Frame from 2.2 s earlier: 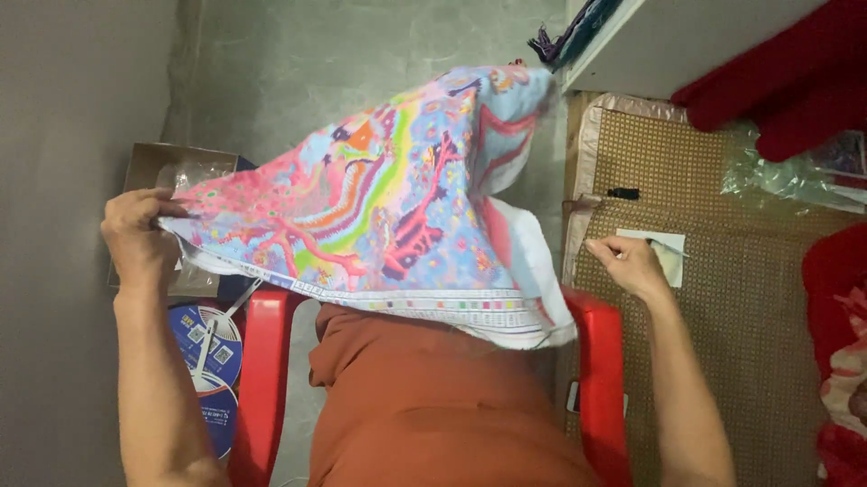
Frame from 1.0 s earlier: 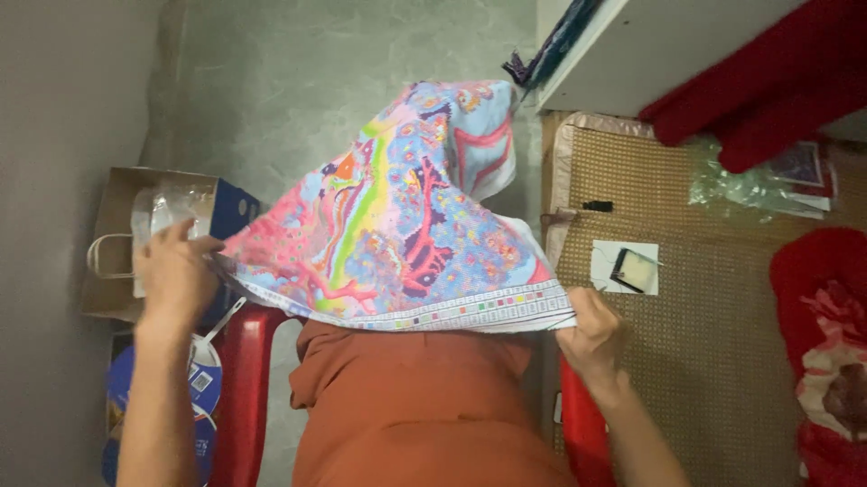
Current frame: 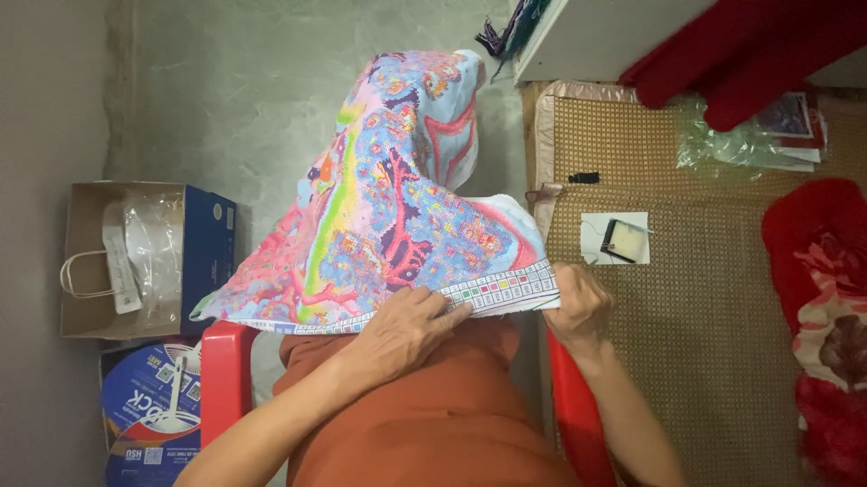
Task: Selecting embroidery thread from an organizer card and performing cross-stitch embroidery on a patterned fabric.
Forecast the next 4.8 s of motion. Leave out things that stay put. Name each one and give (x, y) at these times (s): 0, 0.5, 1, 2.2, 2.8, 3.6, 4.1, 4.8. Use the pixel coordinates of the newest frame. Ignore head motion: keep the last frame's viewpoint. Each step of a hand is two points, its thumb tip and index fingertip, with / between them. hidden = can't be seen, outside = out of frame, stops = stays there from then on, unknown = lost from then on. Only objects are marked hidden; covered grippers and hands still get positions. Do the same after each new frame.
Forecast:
colorful patterned cross-stitch fabric: (382, 216) (380, 216) (383, 215) (406, 219) (418, 225) (400, 229) (380, 240) (398, 223)
strand of dark green thread: (545, 300) (545, 300) (547, 299) (617, 323) hidden hidden (493, 393) (565, 369)
left hand: (456, 328)/(474, 304) (457, 330)/(474, 305) (457, 326)/(475, 303) (368, 310)/(391, 269) (406, 350)/(425, 314) (368, 338)/(385, 325) (208, 329)/(264, 308) (440, 330)/(448, 299)
right hand: (551, 273)/(552, 274) (548, 271)/(551, 272) (548, 269)/(555, 273) (625, 287)/(637, 296) (702, 294)/(711, 299) (680, 340)/(665, 312) (495, 404)/(509, 393) (672, 390)/(652, 376)

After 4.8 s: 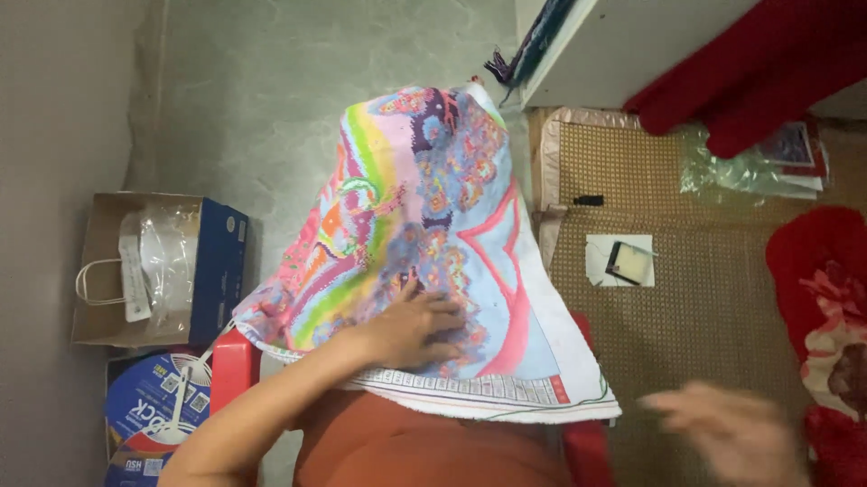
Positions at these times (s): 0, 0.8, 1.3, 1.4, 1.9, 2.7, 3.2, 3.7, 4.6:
colorful patterned cross-stitch fabric: (413, 250) (420, 278) (420, 278) (420, 278) (420, 278) (418, 250) (413, 256) (422, 276) (445, 262)
strand of dark green thread: (576, 402) (628, 358) (671, 321) (606, 322) (603, 310) (548, 294) (510, 359) (530, 309) (556, 262)
left hand: (453, 359)/(459, 327) (668, 290)/(674, 298) (404, 128)/(414, 96) (494, 220)/(525, 100) (482, 224)/(486, 227) (469, 305)/(462, 274) (481, 302)/(475, 263) (442, 328)/(429, 291) (527, 373)/(511, 303)

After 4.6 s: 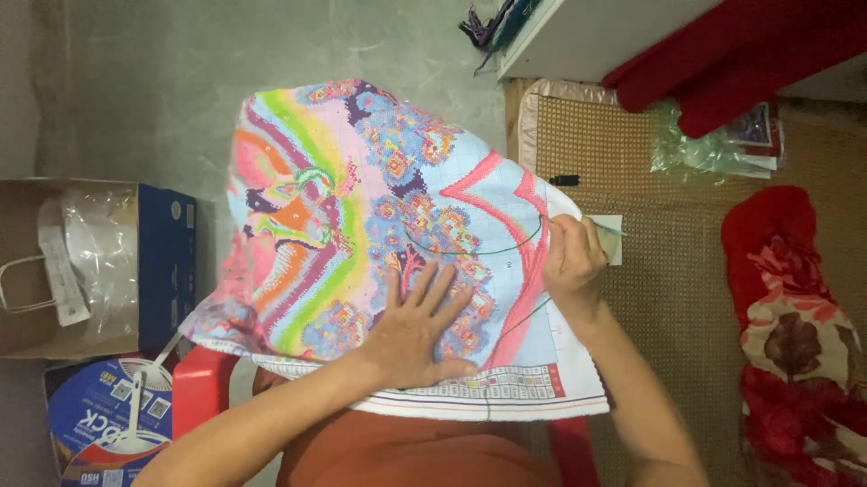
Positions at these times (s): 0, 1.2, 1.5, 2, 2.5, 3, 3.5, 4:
colorful patterned cross-stitch fabric: (393, 250) (408, 247) (420, 244) (407, 244) (398, 245) (404, 246) (393, 252) (377, 247)
strand of dark green thread: (515, 246) (614, 252) (616, 254) (609, 255) (595, 254) (596, 254) (594, 247) (546, 239)
left hand: (484, 371)/(467, 291) (334, 323)/(305, 258) (322, 362)/(311, 286) (268, 350)/(287, 334) (336, 274)/(311, 223) (352, 314)/(311, 246) (387, 320)/(395, 293) (446, 323)/(446, 254)
right hand: (556, 219)/(551, 220) (655, 229)/(652, 229) (653, 232)/(652, 233) (641, 237)/(639, 234) (628, 228)/(630, 227) (636, 231)/(633, 227) (637, 233)/(638, 232) (593, 212)/(589, 213)

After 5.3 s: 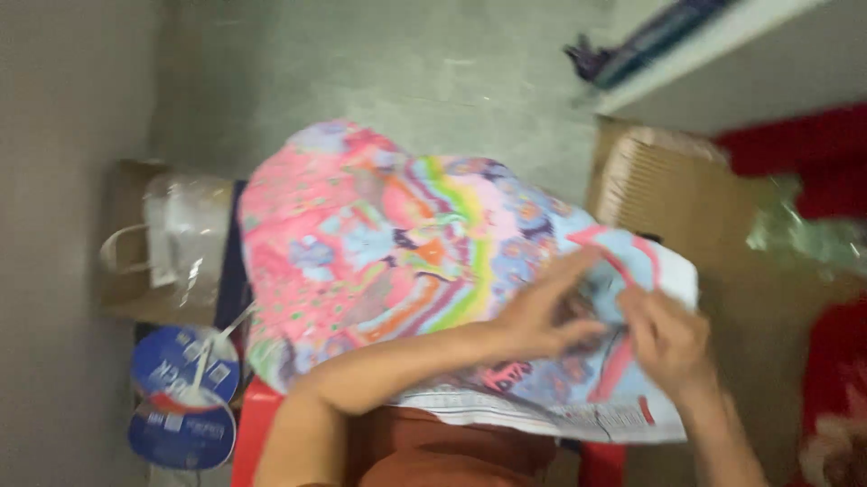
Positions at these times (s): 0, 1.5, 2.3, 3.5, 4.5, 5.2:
white thread organizer card with floss: (671, 27) outside outside (533, 123) (594, 114) (563, 113)
strand of dark green thread: (610, 311) (495, 93) (584, 78) (635, 168) (632, 178) hidden
left hand: (597, 333)/(604, 263) (371, 10)/(373, 7) (564, 44)/(572, 57) (634, 176)/(631, 169) (630, 175)/(631, 154) (603, 178)/(592, 176)
right hand: (637, 307)/(632, 298) outside outside (692, 169)/(684, 165) (695, 186)/(695, 173) (643, 224)/(634, 223)

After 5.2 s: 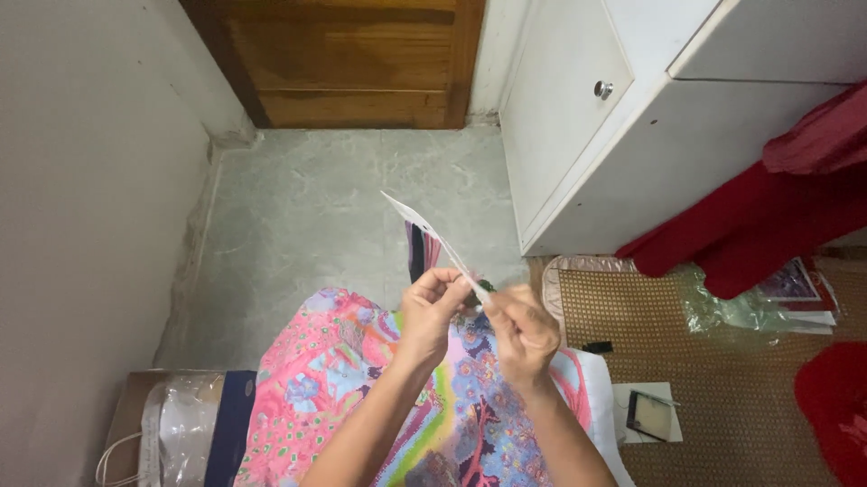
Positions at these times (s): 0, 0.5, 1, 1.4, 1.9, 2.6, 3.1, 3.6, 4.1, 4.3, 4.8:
white thread organizer card with floss: (436, 246) (445, 268) (433, 255) (431, 232) (440, 239) (404, 217) (404, 171) (466, 174) (520, 226) (520, 243) (507, 252)
left hand: (470, 279)/(465, 279) (418, 294)/(461, 290) (438, 298)/(447, 307) (442, 292)/(445, 313) (442, 294)/(443, 316) (408, 262)/(414, 279) (432, 228)/(434, 239) (510, 261)/(500, 242) (443, 226)/(427, 211) (449, 230)/(452, 228) (437, 237)/(444, 245)
right hand: (491, 301)/(484, 301) (464, 338)/(457, 326) (467, 300)/(462, 288) (461, 291)/(453, 280) (477, 286)/(470, 283) (558, 267)/(554, 269) (505, 241)/(506, 220) (521, 203)/(518, 194) (571, 225)/(550, 215) (566, 238)/(546, 227) (557, 249)/(541, 235)

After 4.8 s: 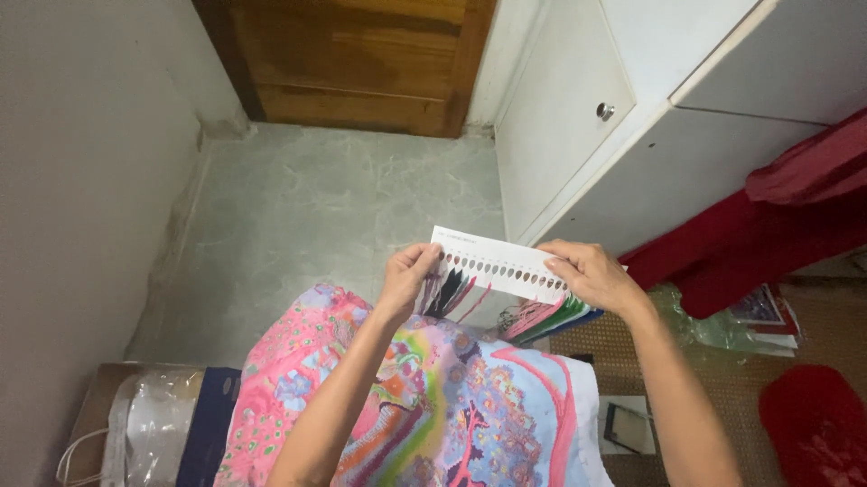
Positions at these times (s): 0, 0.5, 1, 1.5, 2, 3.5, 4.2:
white thread organizer card with floss: (504, 266) (504, 263) (499, 268) (490, 270) (482, 270) (470, 280) (470, 277)
left hand: (437, 247)/(442, 255) (455, 277)/(452, 271) (455, 283)/(447, 282) (446, 284)/(444, 283) (444, 274)/(440, 278) (429, 265)/(433, 267) (418, 271)/(425, 271)
right hand: (552, 266)/(537, 252) (552, 267)/(536, 254) (551, 268)/(536, 257) (543, 274)/(528, 264) (538, 278)/(522, 268) (515, 296)/(501, 288) (522, 291)/(507, 281)

